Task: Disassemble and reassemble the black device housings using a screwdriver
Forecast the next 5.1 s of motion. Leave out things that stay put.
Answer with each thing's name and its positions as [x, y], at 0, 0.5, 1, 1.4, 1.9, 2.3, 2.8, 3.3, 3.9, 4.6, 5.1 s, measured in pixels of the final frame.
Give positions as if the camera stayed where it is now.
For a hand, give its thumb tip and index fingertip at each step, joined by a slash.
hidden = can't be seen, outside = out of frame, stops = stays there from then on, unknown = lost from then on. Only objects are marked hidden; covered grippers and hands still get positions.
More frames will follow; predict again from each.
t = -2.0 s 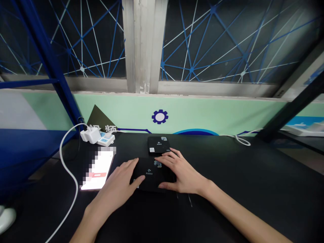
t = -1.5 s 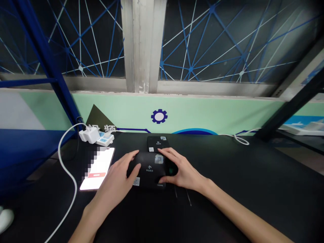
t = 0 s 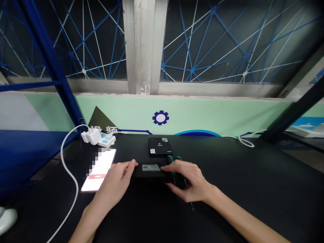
green and black screwdriver: [184, 179] [184, 179] [184, 179] [184, 178] [184, 176] [182, 173] [180, 160] [176, 148] [173, 151] [160, 147] [159, 151]
left hand: [137, 161]/[141, 165] [141, 174]/[140, 160] [144, 182]/[139, 158] [146, 188]/[139, 159] [146, 189]/[139, 158] [147, 191]/[143, 158] [145, 188]/[144, 155] [145, 189]/[143, 156] [146, 189]/[141, 160] [145, 185]/[140, 161] [146, 185]/[138, 161]
right hand: [169, 181]/[163, 173] [164, 189]/[161, 184] [173, 158]/[175, 156] [179, 161]/[178, 156] [180, 162]/[176, 157] [177, 159]/[174, 153] [180, 146]/[183, 142] [185, 143]/[193, 139] [181, 147]/[189, 140] [157, 151]/[159, 149] [154, 159]/[161, 159]

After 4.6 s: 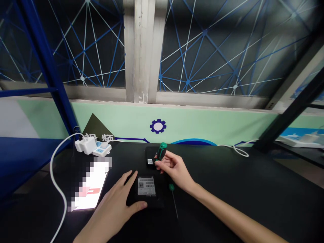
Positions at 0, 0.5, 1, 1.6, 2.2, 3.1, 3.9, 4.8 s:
left hand: [142, 200]/[136, 172] [142, 200]/[134, 172] [141, 199]/[134, 172] [141, 199]/[134, 172] [143, 200]/[134, 172] [144, 199]/[135, 172] [138, 188]/[137, 171] [135, 187]/[136, 171]
right hand: [155, 163]/[156, 160] [151, 170]/[158, 170] [155, 165]/[157, 171] [153, 167]/[160, 171] [155, 166]/[158, 172] [153, 168]/[159, 172] [155, 165]/[155, 170] [155, 165]/[156, 170]

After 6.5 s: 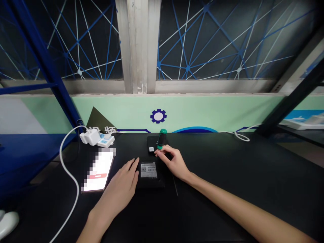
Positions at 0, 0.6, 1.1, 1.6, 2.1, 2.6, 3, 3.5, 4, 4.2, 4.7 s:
green and black screwdriver: [159, 147] [159, 149] [159, 149] [159, 149] [158, 147] [167, 143] [167, 156] [164, 158] [163, 158] [163, 158] [166, 154]
left hand: [138, 172]/[139, 158] [138, 171]/[139, 159] [138, 171]/[139, 158] [138, 171]/[139, 158] [138, 172]/[139, 158] [138, 171]/[138, 158] [142, 175]/[143, 160] [145, 176]/[145, 160] [145, 176]/[144, 159] [145, 176]/[142, 157] [146, 176]/[144, 158]
right hand: [156, 151]/[157, 156] [154, 153]/[159, 156] [156, 151]/[158, 158] [153, 154]/[160, 156] [155, 151]/[157, 155] [160, 147]/[159, 151] [160, 152]/[155, 155] [158, 153]/[157, 160] [158, 153]/[156, 160] [159, 153]/[157, 159] [162, 147]/[161, 151]

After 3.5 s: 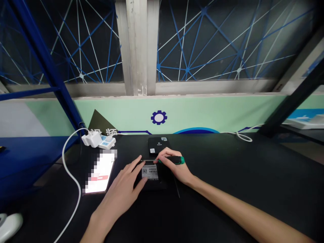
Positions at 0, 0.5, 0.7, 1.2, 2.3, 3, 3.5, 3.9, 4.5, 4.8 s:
green and black screwdriver: [165, 160] [164, 160] [164, 160] [167, 155] [167, 155] [167, 153] [168, 154] [171, 160] [175, 157] [174, 157]
left hand: [146, 178]/[146, 162] [147, 178]/[145, 161] [146, 177]/[143, 159] [147, 178]/[146, 160] [142, 174]/[143, 164] [134, 171]/[135, 168] [135, 172]/[135, 168] [136, 176]/[139, 164] stops
right hand: [158, 155]/[157, 161] [159, 155]/[157, 162] [159, 154]/[158, 160] [163, 148]/[162, 153] [161, 150]/[161, 154] [161, 149]/[162, 153] [162, 149]/[163, 154] [165, 150]/[166, 161] [170, 146]/[171, 159] [166, 146]/[170, 157]

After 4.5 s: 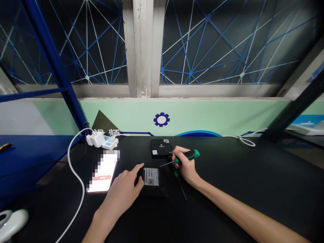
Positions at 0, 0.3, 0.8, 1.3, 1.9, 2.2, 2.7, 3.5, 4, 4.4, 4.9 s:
green and black screwdriver: [178, 159] [177, 159] [163, 154] [162, 154] [163, 153] [163, 153] [162, 153] [162, 154] [162, 155] [161, 154] [161, 152]
right hand: [173, 148]/[174, 161] [169, 148]/[173, 159] [158, 156]/[156, 153] [156, 159]/[165, 160] [159, 156]/[159, 161] [157, 157]/[161, 161] [157, 158]/[161, 161] [159, 157]/[158, 163] [155, 160]/[162, 162] [157, 159]/[160, 162] [157, 157]/[158, 162]

